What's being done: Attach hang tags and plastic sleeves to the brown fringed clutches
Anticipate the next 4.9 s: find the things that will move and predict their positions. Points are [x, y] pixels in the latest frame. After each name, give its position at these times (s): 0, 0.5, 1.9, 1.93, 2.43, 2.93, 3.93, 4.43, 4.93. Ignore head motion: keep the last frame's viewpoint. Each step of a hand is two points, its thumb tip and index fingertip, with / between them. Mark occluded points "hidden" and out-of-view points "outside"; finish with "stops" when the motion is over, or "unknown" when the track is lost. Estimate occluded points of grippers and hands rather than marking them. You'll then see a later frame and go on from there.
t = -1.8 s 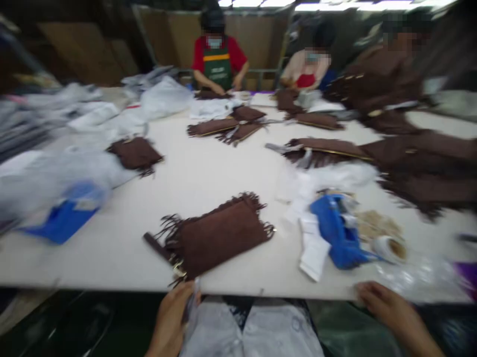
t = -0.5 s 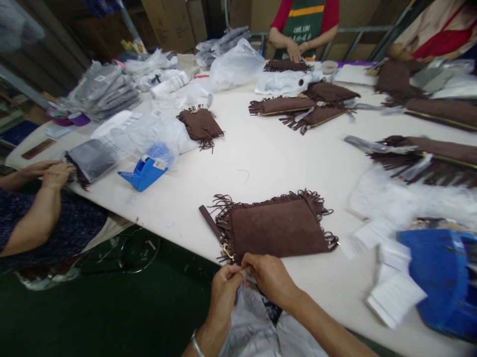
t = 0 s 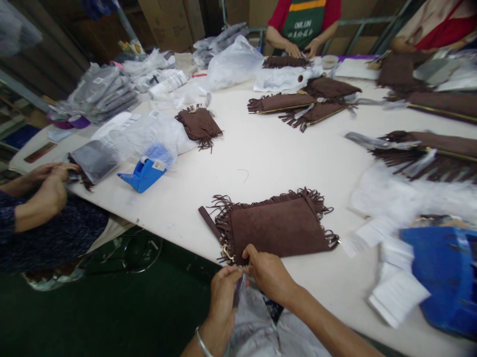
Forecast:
brown fringed clutch: [277, 228] [277, 228] [277, 228] [277, 228] [277, 228] [277, 228] [275, 234] [280, 227] [285, 222]
short clear plastic sleeve: [240, 290] [242, 293] [251, 304] [251, 304] [253, 310] [260, 314] [260, 296] hidden hidden
left hand: [244, 271]/[242, 273] [247, 272]/[246, 273] [247, 283]/[246, 284] [247, 283]/[246, 284] [253, 286]/[250, 284] [254, 288]/[258, 290] [219, 271]/[225, 263] unknown
right hand: [251, 269]/[246, 259] [260, 278]/[250, 263] [249, 283]/[250, 286] [249, 283]/[250, 286] [258, 289]/[250, 288] [259, 297]/[249, 289] [256, 286]/[253, 283] unknown

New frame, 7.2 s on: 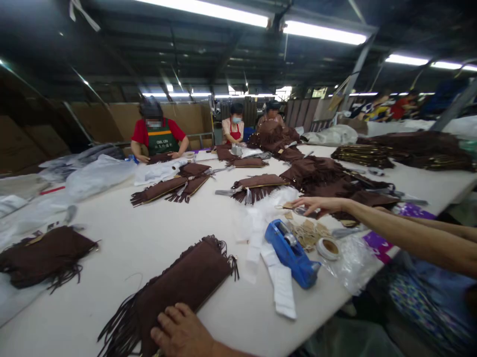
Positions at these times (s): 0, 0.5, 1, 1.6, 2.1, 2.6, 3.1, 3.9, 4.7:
long clear plastic sleeve: hidden hidden [242, 286] outside outside outside outside outside outside
right hand: outside/[152, 332] [251, 279]/[248, 271] [249, 297]/[248, 305] outside/[224, 337] outside/[199, 343] outside outside outside outside

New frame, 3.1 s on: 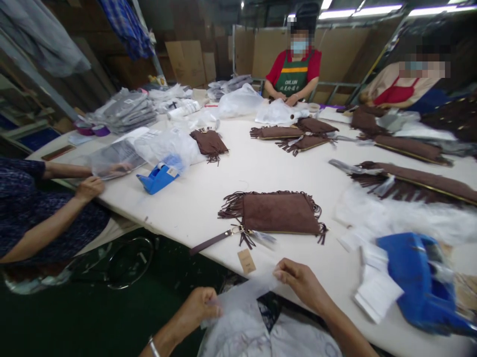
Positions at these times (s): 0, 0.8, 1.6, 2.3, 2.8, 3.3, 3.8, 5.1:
long clear plastic sleeve: [244, 294] [222, 283] [186, 291] [165, 295] [169, 286] [157, 299] [156, 302] hidden
left hand: [225, 308]/[216, 308] [192, 301]/[192, 318] [200, 275]/[202, 291] [184, 273]/[189, 279] [187, 268]/[189, 276] [186, 270]/[189, 275] [186, 271]/[186, 278] unknown
right hand: [277, 271]/[280, 278] [252, 260]/[255, 267] [209, 266]/[215, 275] [205, 246]/[207, 246] [210, 248]/[211, 251] [211, 251]/[213, 255] [214, 251]/[213, 254] [216, 246]/[215, 248]

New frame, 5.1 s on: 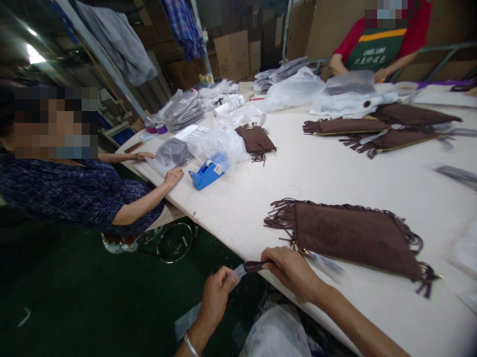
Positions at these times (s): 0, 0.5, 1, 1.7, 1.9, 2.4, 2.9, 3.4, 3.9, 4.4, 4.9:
brown fringed clutch: [350, 237] [351, 237] [351, 237] [352, 234] [350, 236] [341, 239] [338, 241] [340, 242] [345, 243] [344, 245] [341, 249]
long clear plastic sleeve: hidden [211, 299] [211, 299] [230, 302] [229, 309] [238, 307] [274, 289] [280, 285] [288, 284] [273, 329] [281, 339]
right hand: [267, 264]/[265, 265] [267, 262]/[265, 263] [268, 266]/[268, 269] [265, 277]/[262, 278] [268, 282]/[264, 277] [285, 267]/[289, 273] [294, 272]/[287, 266] [302, 271]/[294, 271] [301, 279]/[294, 274] [298, 272]/[294, 274] [306, 303]/[300, 298]

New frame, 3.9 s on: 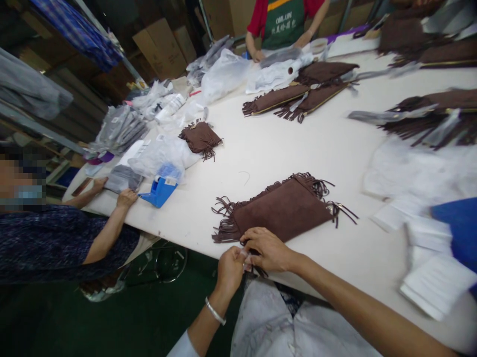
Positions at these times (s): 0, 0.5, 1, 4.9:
long clear plastic sleeve: [243, 266] [231, 312] [240, 316] hidden
left hand: [248, 251]/[245, 252] [237, 268]/[240, 270] [244, 271]/[245, 273] unknown
right hand: [251, 258]/[245, 255] [248, 253]/[246, 255] [255, 277]/[251, 274] outside

